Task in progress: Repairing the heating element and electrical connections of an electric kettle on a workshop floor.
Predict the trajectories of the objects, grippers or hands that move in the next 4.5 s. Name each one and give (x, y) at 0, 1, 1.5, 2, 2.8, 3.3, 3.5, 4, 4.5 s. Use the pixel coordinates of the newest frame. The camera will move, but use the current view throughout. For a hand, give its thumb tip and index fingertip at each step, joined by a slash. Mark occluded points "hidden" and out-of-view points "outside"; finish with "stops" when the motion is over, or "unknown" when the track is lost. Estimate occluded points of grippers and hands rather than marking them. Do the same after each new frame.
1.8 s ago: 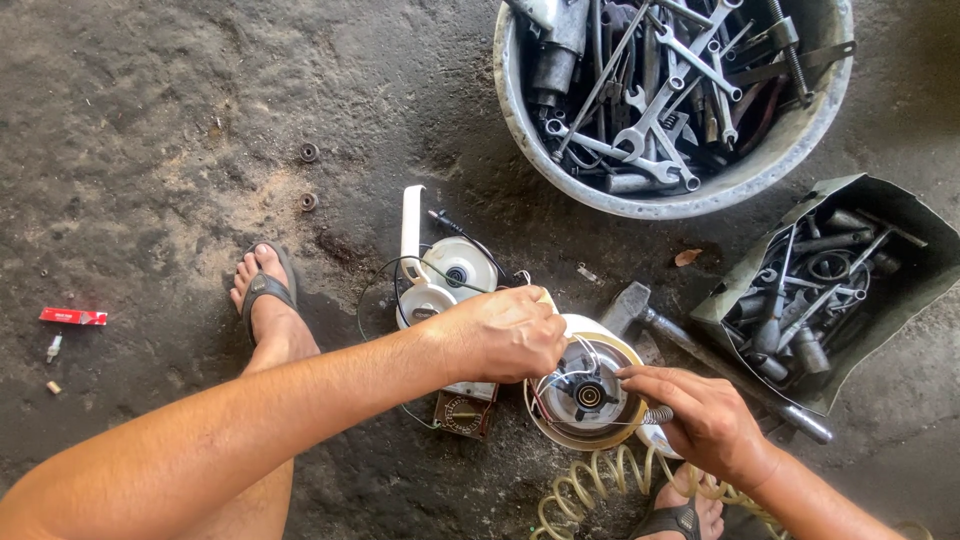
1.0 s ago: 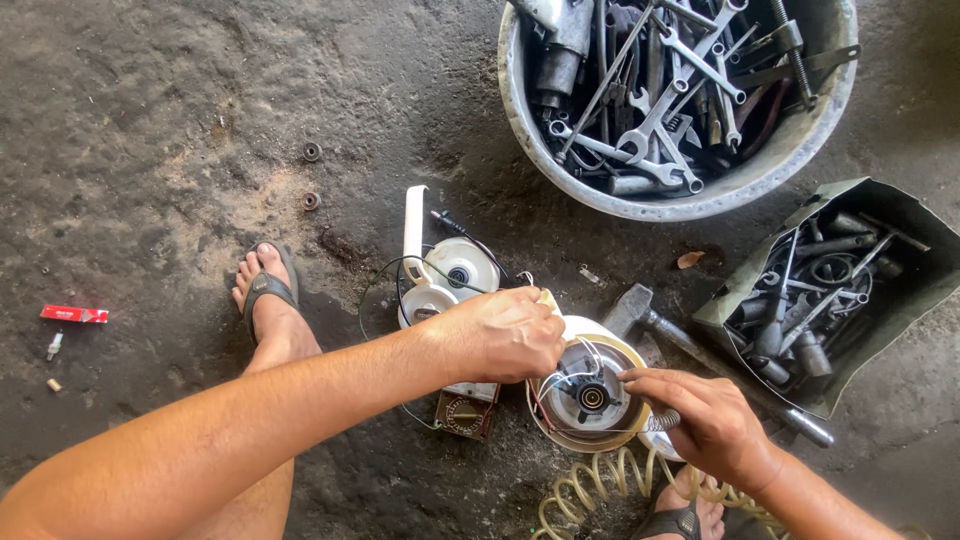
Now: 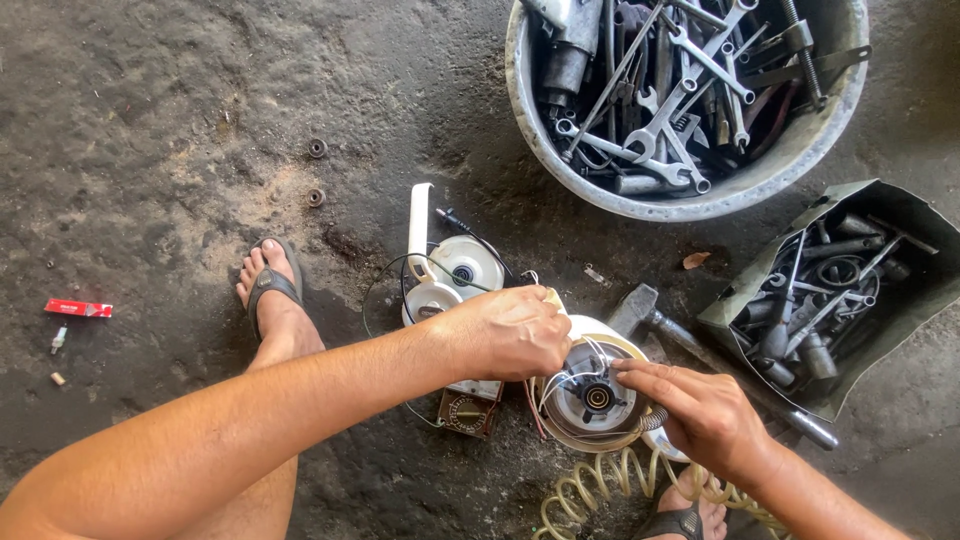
coil of solder wire: (653, 420) (655, 414) (655, 424) (653, 427) (663, 432) stops
right hand: (661, 395)/(623, 372) (666, 392)/(624, 369) (663, 387)/(622, 373) (658, 387)/(622, 372) (677, 400)/(634, 375) (679, 412)/(641, 386) (670, 409)/(640, 388) (680, 410)/(637, 390) (680, 410)/(635, 390)

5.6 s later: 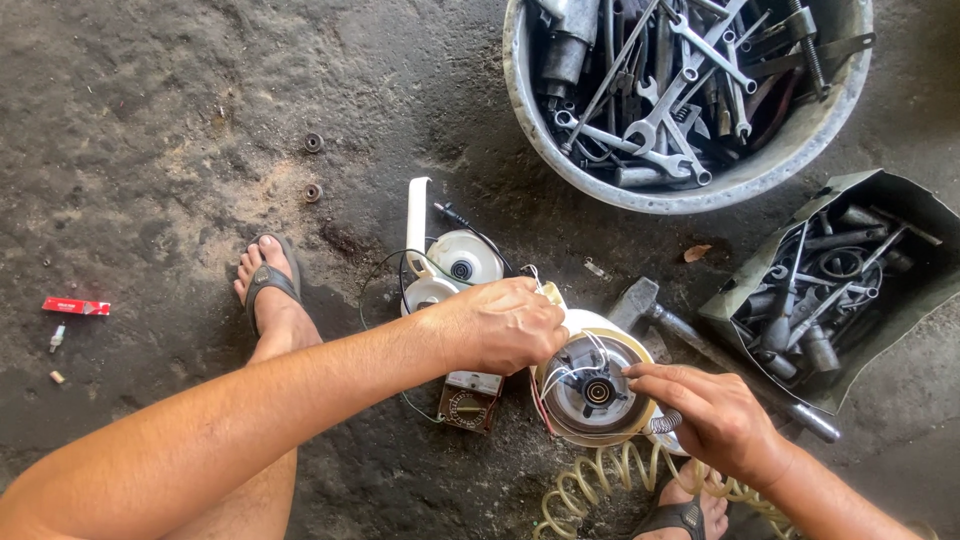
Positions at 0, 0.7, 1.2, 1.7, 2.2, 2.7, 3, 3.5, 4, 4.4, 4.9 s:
small dark pliers: (559, 355) (560, 355) (559, 355) (562, 355) (563, 352) (561, 352) (561, 352) (558, 353) (555, 354) (548, 330) (543, 276)
left hand: (537, 340)/(541, 333) (535, 339)/(541, 330) (533, 340)/(545, 330) (540, 342)/(547, 330) (538, 338)/(545, 327) (541, 338)/(543, 324) (539, 336)/(541, 326) (534, 337)/(542, 329) (531, 344)/(538, 338) (536, 338)/(538, 311) (530, 291)/(518, 267)

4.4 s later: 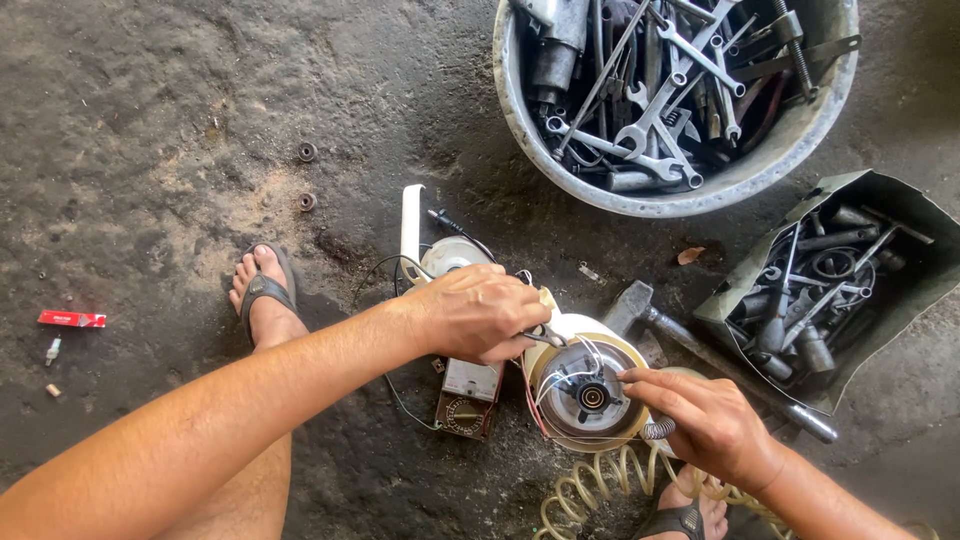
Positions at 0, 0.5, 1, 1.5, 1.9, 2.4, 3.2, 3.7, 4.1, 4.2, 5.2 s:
small dark pliers: (543, 336) (537, 282) (539, 278) (541, 282) (545, 290) (567, 329) (561, 286) (536, 285) (539, 289) (540, 289) (576, 358)
left hand: (531, 344)/(533, 317) (525, 297)/(513, 274) (529, 294)/(516, 270) (529, 297)/(518, 273) (540, 305)/(523, 282) (554, 349)/(563, 311) (549, 298)/(550, 281) (527, 297)/(522, 284) (531, 301)/(528, 285) (531, 303)/(528, 285) (559, 372)/(595, 343)
right hand: (675, 412)/(632, 386) (673, 410)/(634, 382) (683, 415)/(636, 382) (674, 411)/(634, 382) (677, 413)/(634, 383) (664, 412)/(635, 381) (663, 393)/(625, 372) (657, 395)/(624, 372) (668, 396)/(626, 376) (667, 397)/(626, 377) (675, 411)/(629, 384)

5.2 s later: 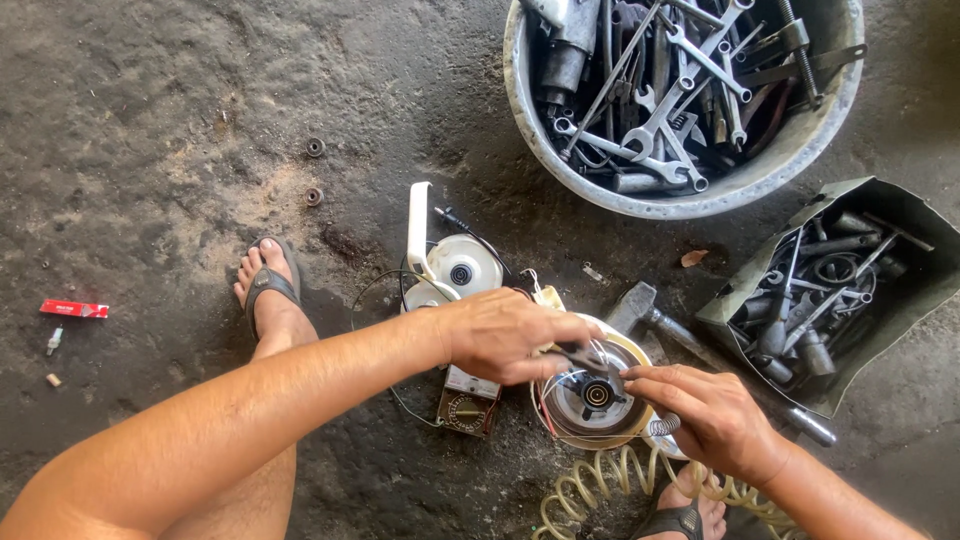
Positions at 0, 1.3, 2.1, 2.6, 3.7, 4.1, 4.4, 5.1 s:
small dark pliers: (578, 357) (557, 323) (515, 277) (524, 257) (520, 246) (477, 227) (473, 252) (501, 255)
small black switch with wires: hidden hidden (532, 278) (530, 273) (526, 244) (506, 208) (514, 221) (542, 230)
left hand: (561, 371)/(597, 342) (541, 332)/(550, 315) (508, 292)/(509, 270) (524, 254)/(521, 259) (524, 253)/(519, 244) (505, 234)/(495, 231) (512, 263)/(495, 258) (543, 272)/(528, 267)
right hand: (675, 411)/(630, 383) (658, 394)/(621, 377) (658, 395)/(623, 378) (655, 392)/(623, 372) (657, 406)/(621, 382) (655, 418)/(622, 395) (667, 431)/(619, 405) (667, 348)/(644, 326)

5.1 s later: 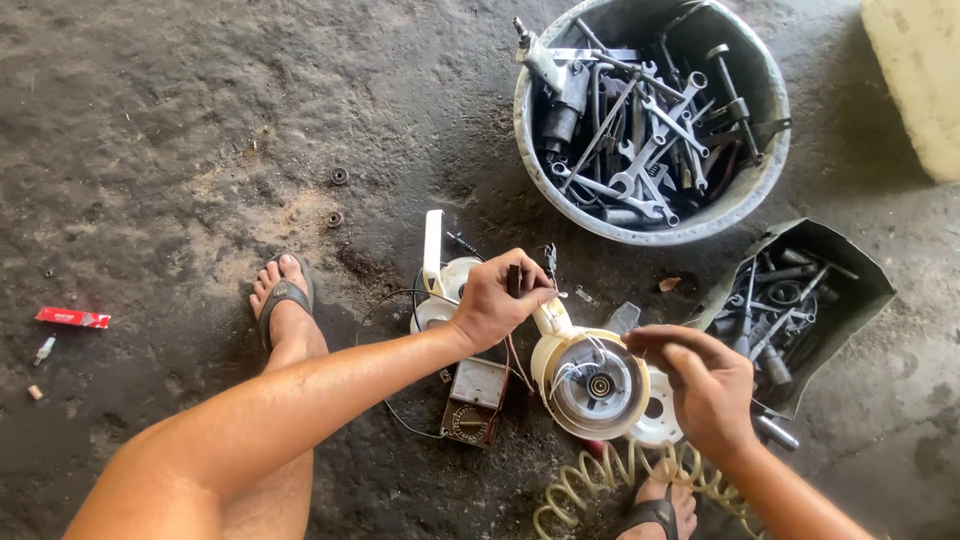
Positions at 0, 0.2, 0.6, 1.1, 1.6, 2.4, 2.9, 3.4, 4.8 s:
small dark pliers: (516, 280) (524, 290) (534, 308) (535, 306) (535, 257) (536, 259) (537, 260) (509, 231) (591, 344)
small black switch with wires: (550, 258) (561, 266) (577, 286) (584, 290) (573, 294) (573, 297) (575, 296) (548, 266) (529, 288)
left hand: (554, 294)/(540, 289) (561, 301)/(537, 297) (567, 316)/(545, 310) (572, 319)/(546, 313) (578, 273)/(548, 273) (580, 278)/(542, 274) (581, 277)/(546, 274) (549, 237)/(524, 247) (576, 348)/(571, 344)
right hand: (665, 352)/(643, 336) (673, 321)/(657, 310) (593, 301)/(586, 285) (583, 306)/(580, 297) (570, 313)/(570, 301) (572, 313)/(571, 302) (575, 313)/(574, 299) (618, 313)/(612, 298) (653, 392)/(639, 375)

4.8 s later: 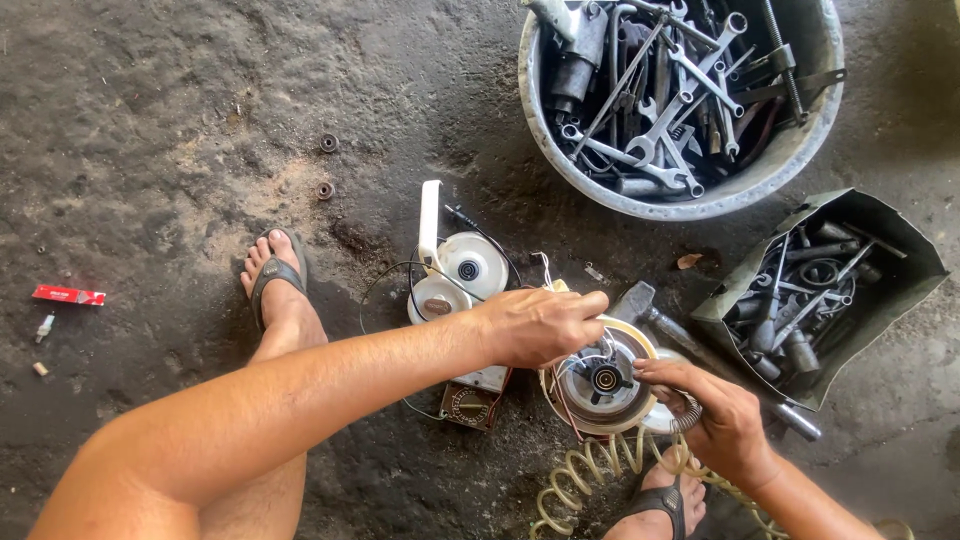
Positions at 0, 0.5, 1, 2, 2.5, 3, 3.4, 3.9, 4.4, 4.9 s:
coil of solder wire: (686, 417) (683, 409) (683, 402) (678, 389) (671, 393) (669, 382) stops
right hand: (660, 389)/(646, 370) (662, 387)/(644, 367) (675, 391)/(646, 366) (675, 383)/(644, 360) (677, 390)/(642, 364) (673, 386)/(638, 358) (656, 376)/(636, 352) (665, 380)/(638, 348) (637, 374)/(639, 350) (636, 369)/(642, 353)

